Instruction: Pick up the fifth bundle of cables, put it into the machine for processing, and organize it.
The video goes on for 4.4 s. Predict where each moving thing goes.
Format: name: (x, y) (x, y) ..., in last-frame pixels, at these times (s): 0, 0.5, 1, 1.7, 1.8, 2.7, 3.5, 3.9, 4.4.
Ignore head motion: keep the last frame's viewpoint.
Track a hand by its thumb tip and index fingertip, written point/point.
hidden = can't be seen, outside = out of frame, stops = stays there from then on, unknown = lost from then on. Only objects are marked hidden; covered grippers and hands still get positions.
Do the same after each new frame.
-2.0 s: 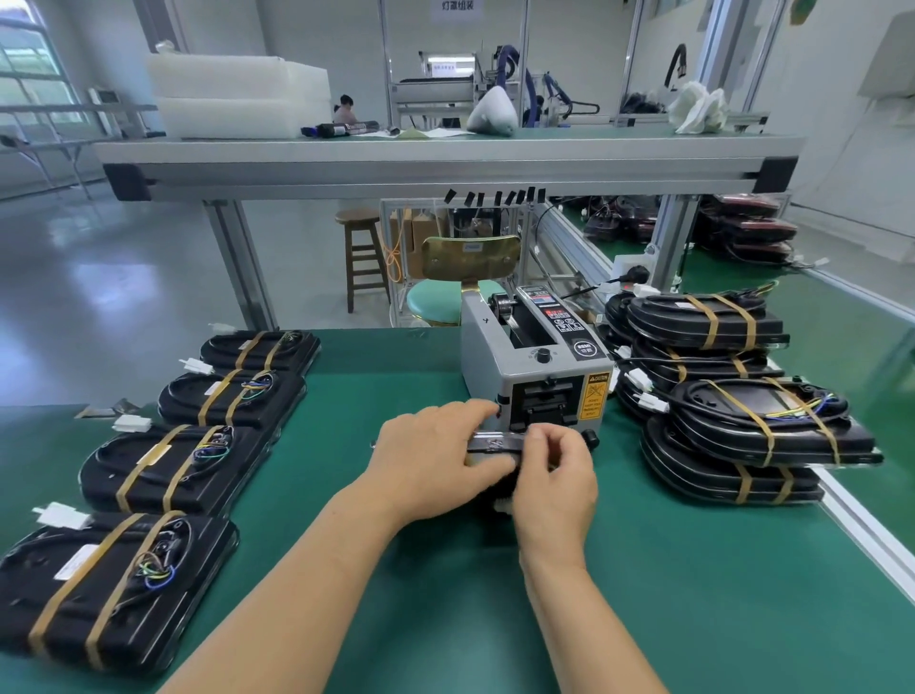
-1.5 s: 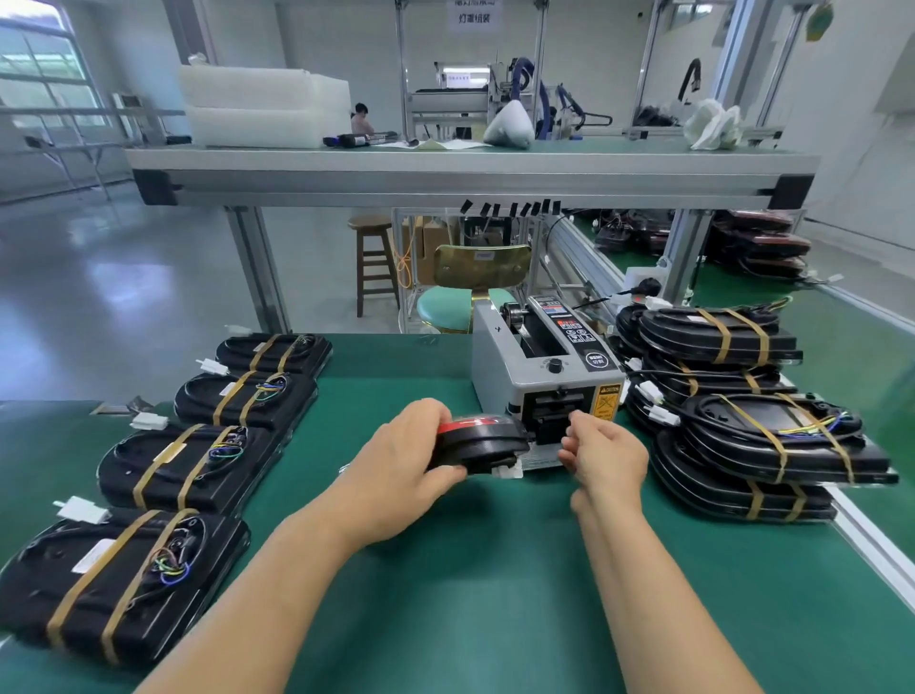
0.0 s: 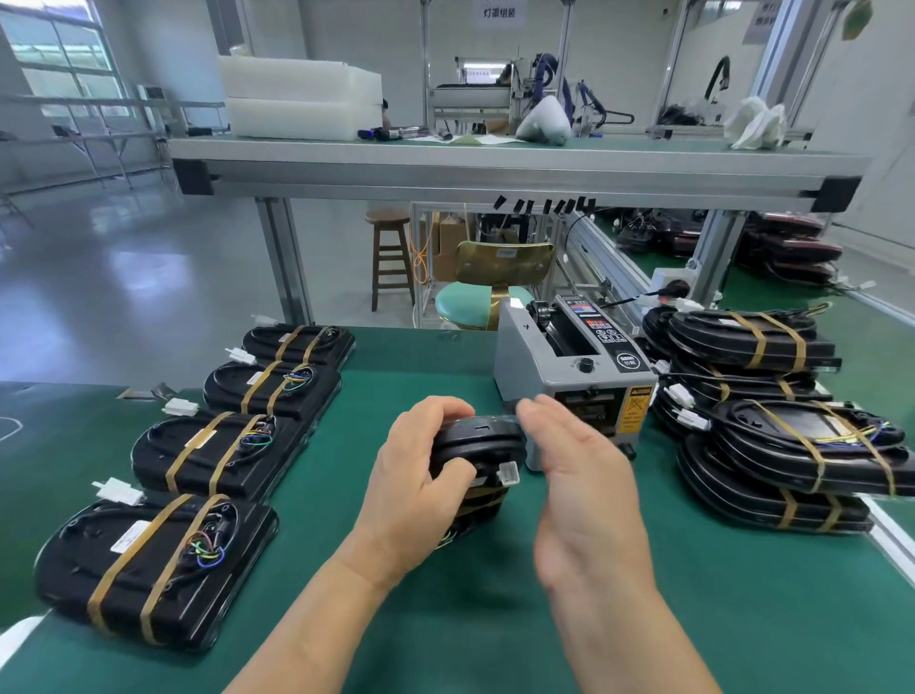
black banded lamp unit with cable: (469, 475) (470, 475) (472, 476) (473, 473) (471, 473) (484, 484) (521, 482) stops
left hand: (460, 467)/(480, 425) (457, 441)/(476, 425) (469, 423)/(480, 425) (479, 425)/(473, 424) (485, 420)/(471, 426) (511, 443)/(496, 419) (478, 511)/(496, 457) (475, 510)/(499, 455) (487, 478)/(504, 454)
right hand: (518, 405)/(515, 403) (504, 416)/(517, 401) (492, 422)/(485, 425) (531, 424)/(534, 418) (569, 438)/(570, 430) (592, 413)/(590, 412) (519, 451)/(520, 459) (514, 461)/(511, 473) (512, 463)/(508, 490)

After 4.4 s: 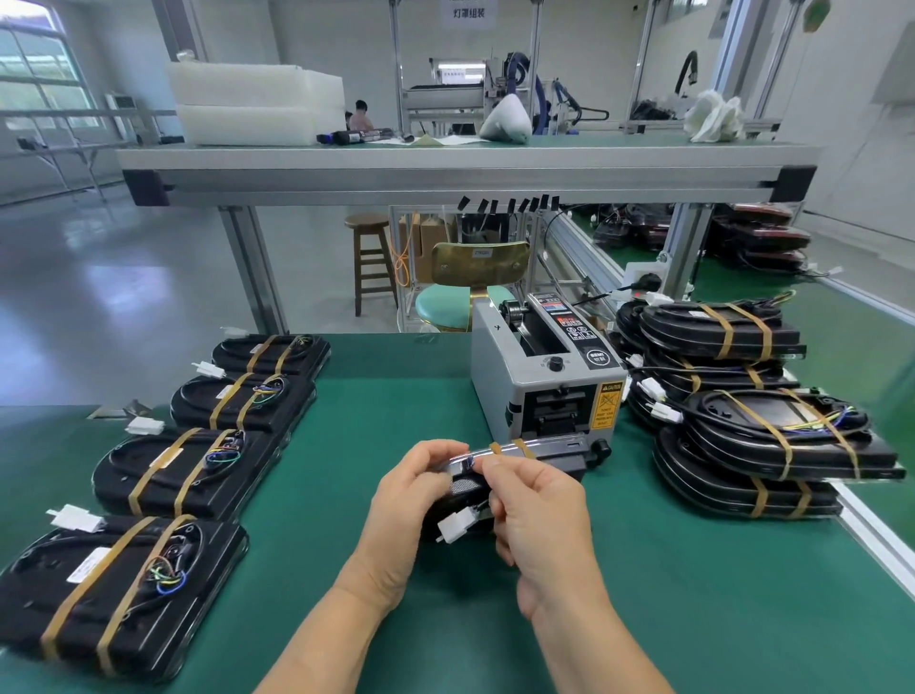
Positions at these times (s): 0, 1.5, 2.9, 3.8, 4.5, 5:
black banded lamp unit with cable: (489, 486) (503, 475) (498, 478) (430, 476) (342, 398) (275, 326)
left hand: (455, 484)/(474, 458) (520, 471)/(534, 409) (499, 472)/(526, 417) (434, 470)/(442, 422) (294, 417)/(289, 390) (230, 317)/(227, 316)
right hand: (482, 468)/(479, 495) (571, 410)/(580, 418) (546, 431)/(538, 444) (454, 517)/(469, 464) (365, 397)/(392, 397) (287, 331)/(316, 339)

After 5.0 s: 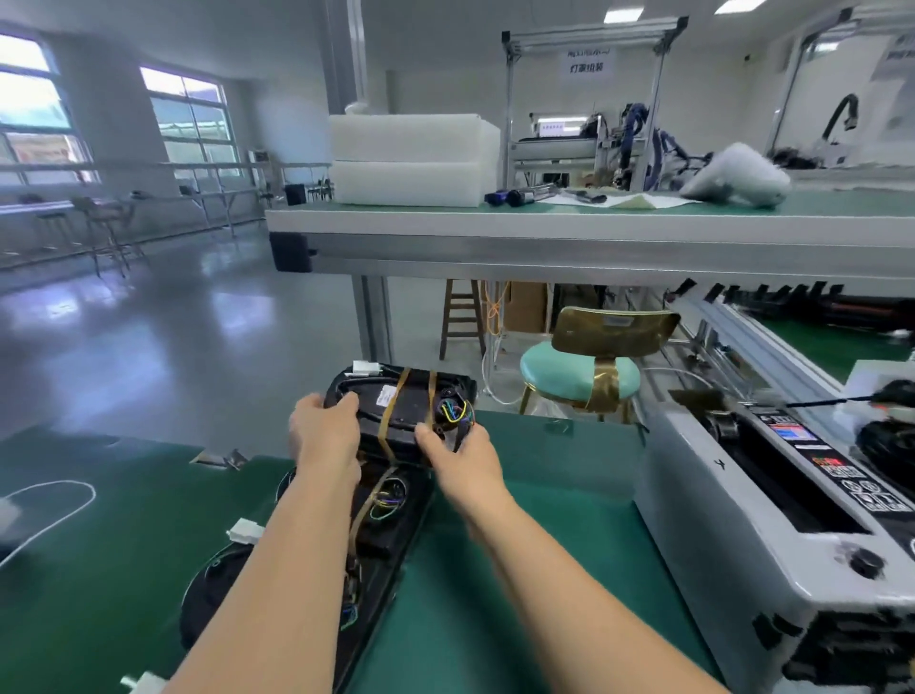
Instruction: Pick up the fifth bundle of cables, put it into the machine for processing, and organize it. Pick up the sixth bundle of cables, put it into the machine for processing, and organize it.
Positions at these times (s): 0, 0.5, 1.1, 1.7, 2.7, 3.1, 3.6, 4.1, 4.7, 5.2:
black banded lamp unit with cable: (399, 411) (380, 401) (378, 397) (382, 398) (369, 415) stops
left hand: (351, 396)/(347, 393) (340, 388)/(318, 379) (351, 386)/(322, 368) (357, 380)/(345, 371) (328, 416)/(290, 389) (486, 423)/(494, 398) outside outside outside outside
right hand: (416, 423)/(443, 430) (391, 396)/(441, 412) (399, 404)/(420, 402) (401, 408)/(429, 372) (427, 446)/(440, 418) (530, 439)/(514, 401) outside outside outside outside

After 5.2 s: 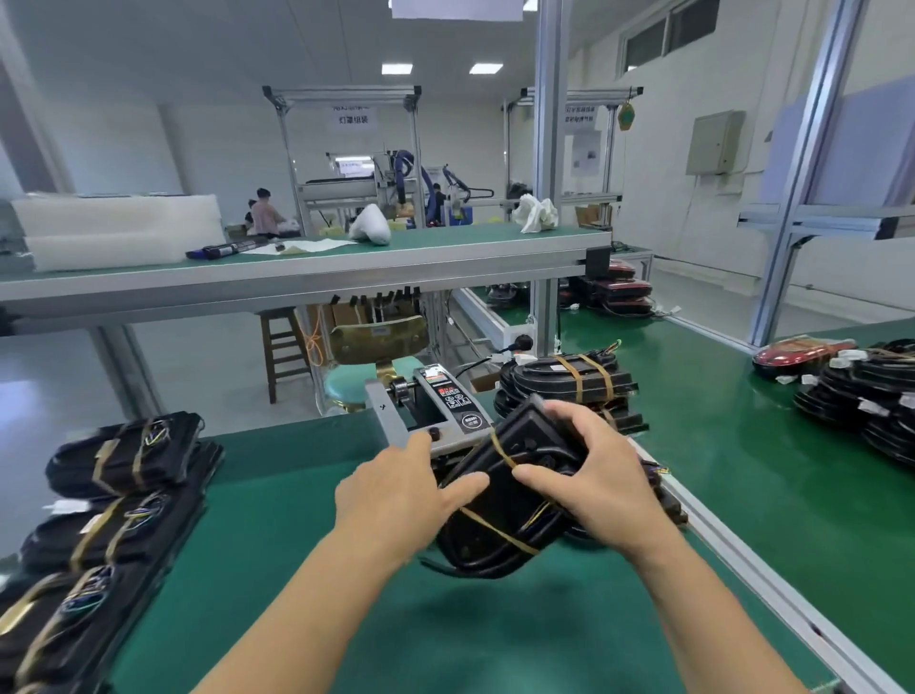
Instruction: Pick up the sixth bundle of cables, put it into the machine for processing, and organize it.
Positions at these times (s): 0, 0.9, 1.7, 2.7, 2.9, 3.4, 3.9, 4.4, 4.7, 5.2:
black banded lamp unit with cable: (508, 491) (329, 517) (360, 527) (369, 532) (370, 535) (365, 534) (368, 532) (356, 532) (347, 531) (343, 531)
left hand: (486, 466)/(434, 435) (318, 502)/(313, 458) (328, 498)/(328, 477) (313, 476)/(322, 472) (314, 473)/(327, 474) (311, 477)/(316, 479) (325, 477)/(310, 482) (334, 463)/(292, 490) (321, 461)/(346, 437) (354, 504)/(320, 446)
right hand: (515, 475)/(535, 406) (302, 521)/(296, 428) (461, 475)/(454, 489) (392, 460)/(384, 476) (347, 467)/(337, 491) (342, 477)/(329, 496) (367, 474)/(366, 473) (470, 494)/(461, 490) (469, 476)/(462, 482) (456, 473)/(450, 487)

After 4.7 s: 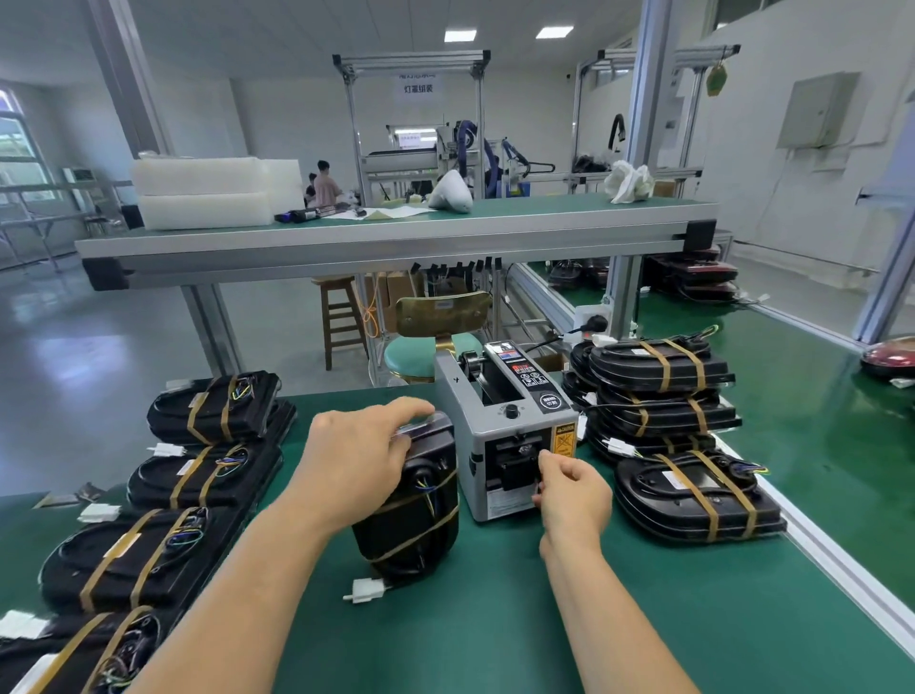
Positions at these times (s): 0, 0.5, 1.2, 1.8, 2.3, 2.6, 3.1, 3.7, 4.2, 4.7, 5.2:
black banded lamp unit with cable: (406, 498) (403, 498) (404, 501) (403, 501) (456, 515) (457, 509) (459, 509) (460, 510) (459, 512) (466, 517) (466, 515)
left hand: (405, 428)/(429, 407) (435, 474)/(401, 414) (434, 475)/(398, 435) (433, 472)/(399, 440) (446, 513)/(412, 450) (471, 514)/(436, 448) (476, 510)/(439, 450) (475, 508)/(441, 454) (467, 513)/(442, 461) (488, 516)/(445, 455) (480, 511)/(449, 455)
right hand: (544, 458)/(537, 463) (531, 454)/(524, 466) (528, 458)/(526, 457) (526, 457)/(525, 457) (482, 440)/(482, 446) (456, 455)/(454, 461) (465, 455)/(464, 463) (457, 464)/(456, 473) (449, 472)/(444, 477) (469, 458)/(463, 463) (468, 462)/(464, 469)

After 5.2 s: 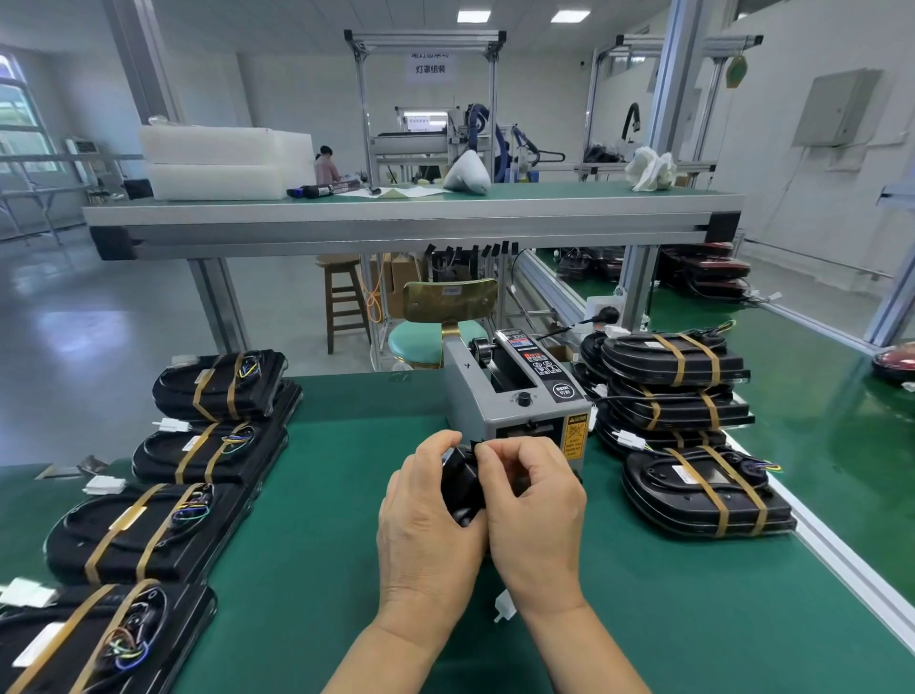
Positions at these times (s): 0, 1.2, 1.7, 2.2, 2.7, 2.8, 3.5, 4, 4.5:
black banded lamp unit with cable: (479, 501) (475, 501) (470, 512) (464, 523) (448, 521) (447, 523) (451, 522) stops
left hand: (492, 498)/(463, 439) (474, 499)/(455, 446) (471, 527)/(434, 448) (432, 536)/(422, 470) (436, 516)/(421, 484) (451, 512)/(420, 486) (462, 502)/(465, 463) (465, 501)/(467, 462) (466, 505)/(470, 451)
right hand: (482, 448)/(478, 454) (467, 470)/(459, 453) (489, 466)/(470, 455) (542, 462)/(533, 452) (539, 443)/(535, 453) (539, 441)/(536, 451) (487, 459)/(490, 475) (483, 465)/(477, 482) (484, 467)/(478, 485)

